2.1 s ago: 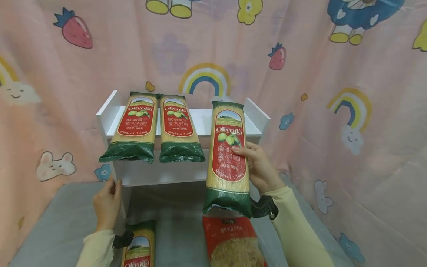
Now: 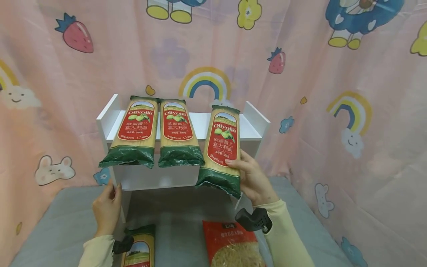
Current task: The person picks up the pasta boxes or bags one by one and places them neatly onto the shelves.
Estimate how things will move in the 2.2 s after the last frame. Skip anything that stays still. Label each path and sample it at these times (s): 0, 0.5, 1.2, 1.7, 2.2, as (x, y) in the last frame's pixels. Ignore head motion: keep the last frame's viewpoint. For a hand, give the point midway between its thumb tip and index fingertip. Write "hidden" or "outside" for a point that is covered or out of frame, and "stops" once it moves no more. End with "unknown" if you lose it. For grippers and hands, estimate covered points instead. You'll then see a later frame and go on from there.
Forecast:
green and yellow spaghetti pack: (222, 147) (227, 144) (223, 133) (220, 129) (221, 129)
right hand: (232, 152) (241, 153) (240, 146) (241, 145) (217, 209)

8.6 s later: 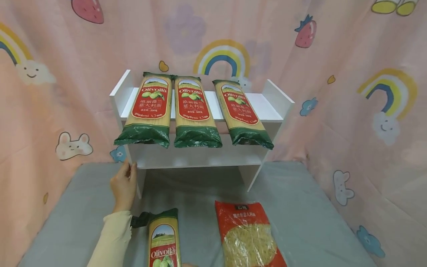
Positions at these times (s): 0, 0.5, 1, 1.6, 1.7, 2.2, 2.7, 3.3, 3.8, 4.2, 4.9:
green and yellow spaghetti pack: hidden hidden (188, 246) (191, 238) (191, 236) (189, 227) (188, 217) (183, 204) (176, 188) (173, 176) (172, 177)

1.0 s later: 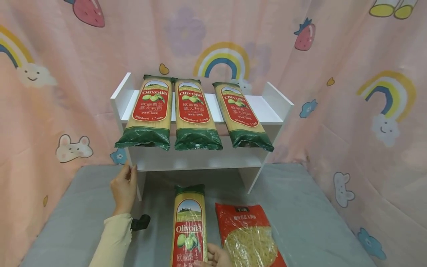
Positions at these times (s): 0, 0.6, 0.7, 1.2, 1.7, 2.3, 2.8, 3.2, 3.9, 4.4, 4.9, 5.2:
green and yellow spaghetti pack: (189, 248) (191, 240) (191, 239) (189, 229) (188, 219) (183, 207) (177, 191) (173, 178) (172, 179) (176, 176) (173, 165) (172, 165)
right hand: (201, 250) (203, 244) (203, 243) (200, 232) (200, 220) (194, 205) (189, 185) (187, 172) (181, 199) (188, 199) (185, 189) (185, 190)

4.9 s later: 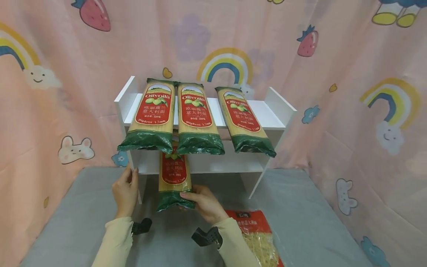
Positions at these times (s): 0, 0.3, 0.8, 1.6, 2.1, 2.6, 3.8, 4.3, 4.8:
right hand: (186, 192) (186, 193) (208, 208) (260, 227) (284, 239) (295, 245) unknown

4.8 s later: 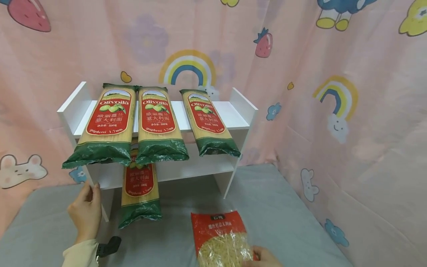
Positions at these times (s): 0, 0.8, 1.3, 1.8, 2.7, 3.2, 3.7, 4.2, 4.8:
red bag of fusilli pasta: (223, 248) (223, 249) (223, 249) (222, 249) (220, 248) (219, 240) (213, 232) (209, 223) (199, 190)

